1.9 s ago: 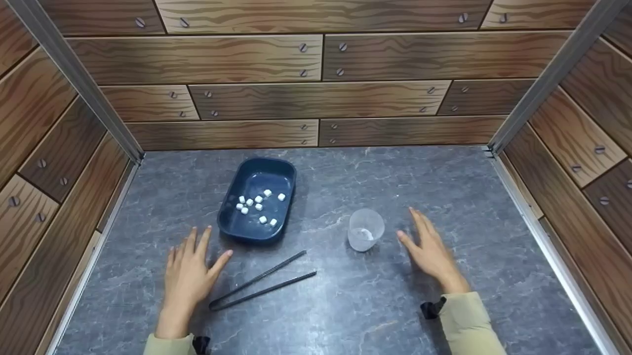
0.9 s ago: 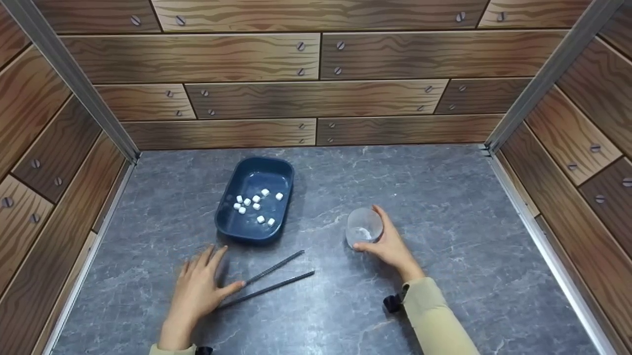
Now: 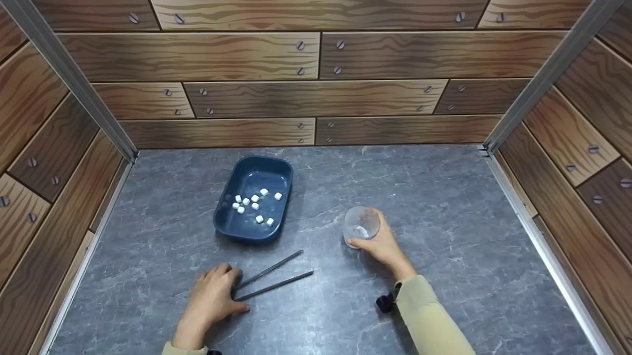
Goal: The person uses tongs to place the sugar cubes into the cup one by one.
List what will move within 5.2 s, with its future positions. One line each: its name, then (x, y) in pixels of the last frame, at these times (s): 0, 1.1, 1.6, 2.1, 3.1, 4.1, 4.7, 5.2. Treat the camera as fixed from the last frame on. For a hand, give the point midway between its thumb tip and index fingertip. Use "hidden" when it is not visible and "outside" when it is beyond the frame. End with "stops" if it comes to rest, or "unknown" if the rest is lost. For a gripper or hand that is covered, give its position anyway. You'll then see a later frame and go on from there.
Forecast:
black metal tongs: (260, 282) (261, 275) (259, 272) (253, 247) (231, 214) (237, 208) stops
left hand: (258, 292) (258, 282) (259, 279) (254, 259) (229, 231) (238, 222) stops

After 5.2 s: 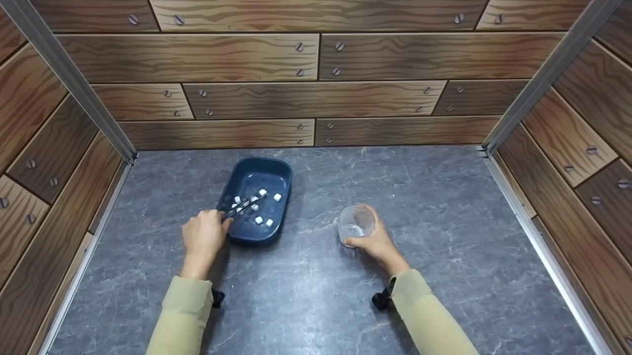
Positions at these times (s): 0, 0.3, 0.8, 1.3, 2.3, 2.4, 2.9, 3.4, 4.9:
black metal tongs: (237, 208) (237, 208) (234, 210) (235, 213) (291, 222) (300, 225) (308, 228) (286, 223) (230, 217)
white sugar cube: (262, 192) (262, 193) (260, 192) (265, 189) (334, 198) (345, 203) (357, 227) hidden hidden
left hand: (240, 221) (239, 222) (235, 223) (236, 226) (285, 234) (295, 237) (305, 239) (287, 235) (231, 233)

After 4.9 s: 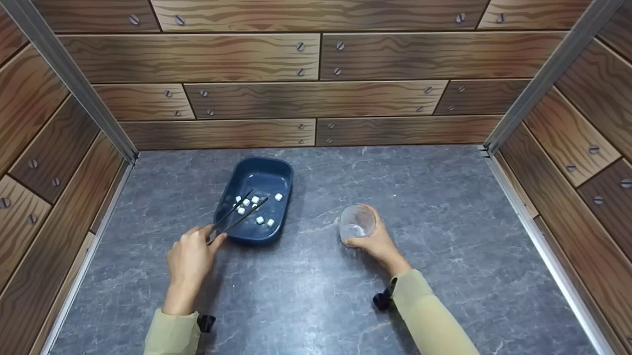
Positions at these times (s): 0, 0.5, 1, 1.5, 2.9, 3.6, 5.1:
black metal tongs: (231, 217) (232, 217) (233, 215) (234, 214) (236, 211) (243, 217) (266, 215)
white sugar cube: (255, 199) (255, 199) (255, 199) (255, 200) (261, 194) (267, 203) (304, 193)
left hand: (232, 233) (232, 231) (233, 228) (234, 230) (236, 228) (243, 233) (266, 228)

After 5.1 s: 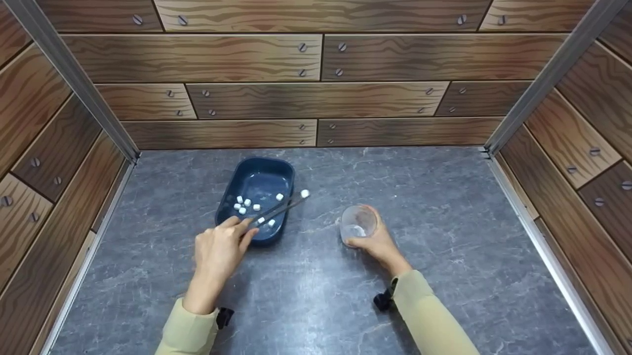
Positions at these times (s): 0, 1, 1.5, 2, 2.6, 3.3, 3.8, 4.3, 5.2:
black metal tongs: (268, 215) (311, 228) (284, 224) (254, 219) (244, 213) (249, 215) stops
left hand: (267, 228) (308, 240) (286, 234) (259, 230) (245, 228) (251, 226) stops

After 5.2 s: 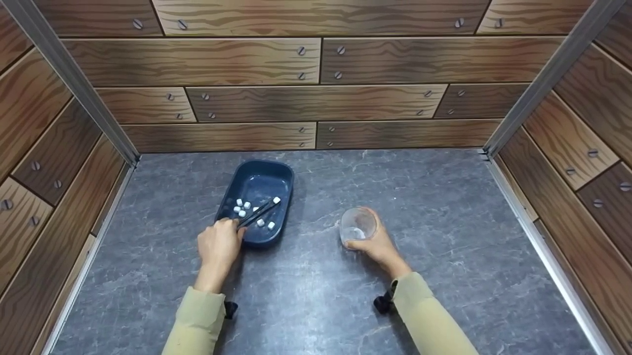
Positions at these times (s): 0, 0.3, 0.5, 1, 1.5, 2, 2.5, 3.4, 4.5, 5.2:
black metal tongs: (252, 217) (249, 219) (248, 219) (251, 217) (268, 218) (299, 229) (308, 232) (252, 221) (226, 222) (225, 221)
white sugar cube: (276, 200) (275, 200) (275, 199) (283, 195) (306, 192) (342, 207) (357, 229) hidden hidden hidden
left hand: (254, 230) (252, 231) (251, 231) (252, 231) (269, 233) (297, 241) (307, 244) (256, 233) (227, 237) (227, 237)

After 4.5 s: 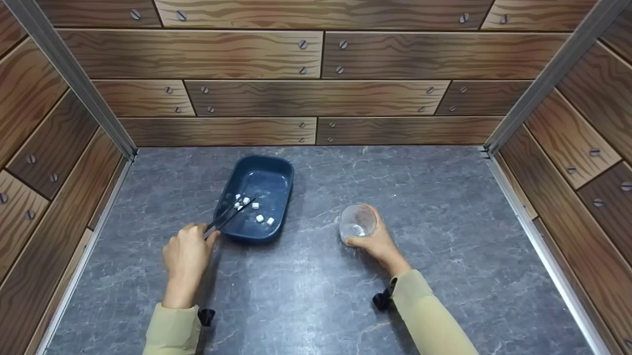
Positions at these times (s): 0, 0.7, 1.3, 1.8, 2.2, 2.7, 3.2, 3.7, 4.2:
black metal tongs: (225, 218) (224, 216) (225, 215) (226, 215) (226, 215) (227, 214) (228, 213) (250, 216) (286, 225)
white sugar cube: (246, 200) (246, 200) (246, 200) (247, 199) (248, 197) (251, 193) (256, 188) (284, 188) (325, 200)
left hand: (226, 233) (226, 232) (226, 232) (226, 232) (227, 232) (228, 230) (231, 229) (251, 232) (284, 238)

